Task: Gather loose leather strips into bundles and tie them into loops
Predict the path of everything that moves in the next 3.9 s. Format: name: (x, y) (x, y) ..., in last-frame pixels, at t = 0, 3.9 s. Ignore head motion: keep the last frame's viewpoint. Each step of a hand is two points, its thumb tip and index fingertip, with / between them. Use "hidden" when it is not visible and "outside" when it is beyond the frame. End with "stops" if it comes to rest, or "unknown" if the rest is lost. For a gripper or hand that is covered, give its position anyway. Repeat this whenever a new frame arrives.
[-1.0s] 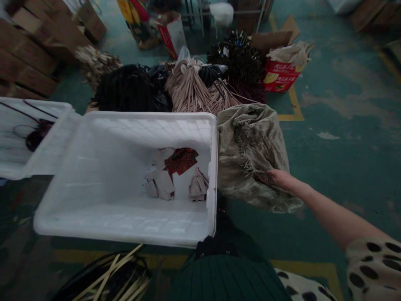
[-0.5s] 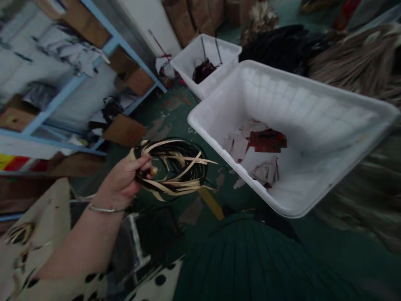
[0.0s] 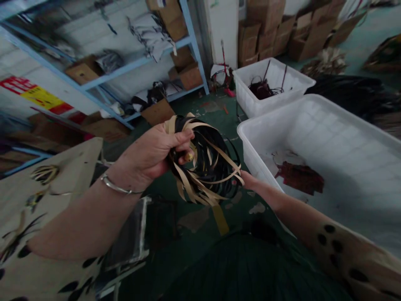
coiled bundle of black and tan leather strips: (202, 161) (99, 127)
left hand: (197, 137)/(186, 138) (98, 129)/(97, 128)
right hand: (231, 183)/(229, 176) (92, 121)/(91, 127)

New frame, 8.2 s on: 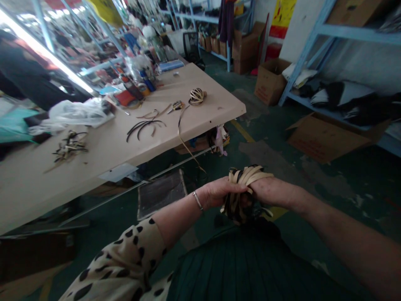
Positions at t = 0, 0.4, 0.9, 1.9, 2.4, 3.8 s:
coiled bundle of black and tan leather strips: (244, 193) (232, 193) (228, 188) (241, 186) (259, 205) (262, 191)
left hand: (247, 189)/(249, 191) (231, 178)/(233, 182) (240, 178)/(237, 175) (252, 192)/(246, 189) (247, 201)/(249, 199) (263, 184)/(263, 180)
right hand: (244, 189)/(234, 184) (266, 199)/(263, 205) (292, 224)/(286, 230) unknown

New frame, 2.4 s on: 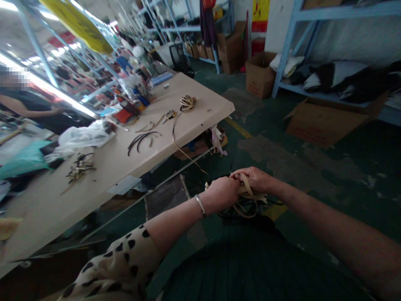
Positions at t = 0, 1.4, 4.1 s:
coiled bundle of black and tan leather strips: (244, 196) (247, 183) (239, 194)
left hand: (233, 194)/(236, 192) (247, 176)/(246, 172) unknown
right hand: (235, 179)/(229, 181) (244, 182)/(241, 185) (230, 168)/(230, 174)

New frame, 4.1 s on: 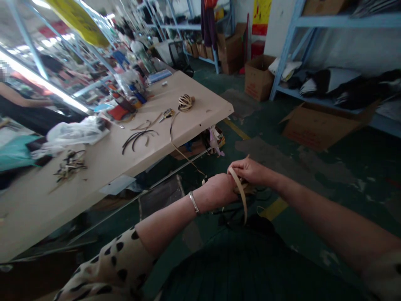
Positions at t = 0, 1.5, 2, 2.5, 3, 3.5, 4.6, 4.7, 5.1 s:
coiled bundle of black and tan leather strips: (239, 199) (265, 152) (251, 125) (277, 89) (282, 72) (259, 74) (259, 65) (259, 66) (254, 71)
right hand: (230, 172)/(230, 177) (269, 143)/(268, 148) (281, 122)/(286, 129) (348, 71)/(345, 79) (307, 38)/(301, 44) (255, 64)/(254, 72) (255, 62)/(256, 68) (255, 62)/(257, 67) (273, 47)/(273, 56)

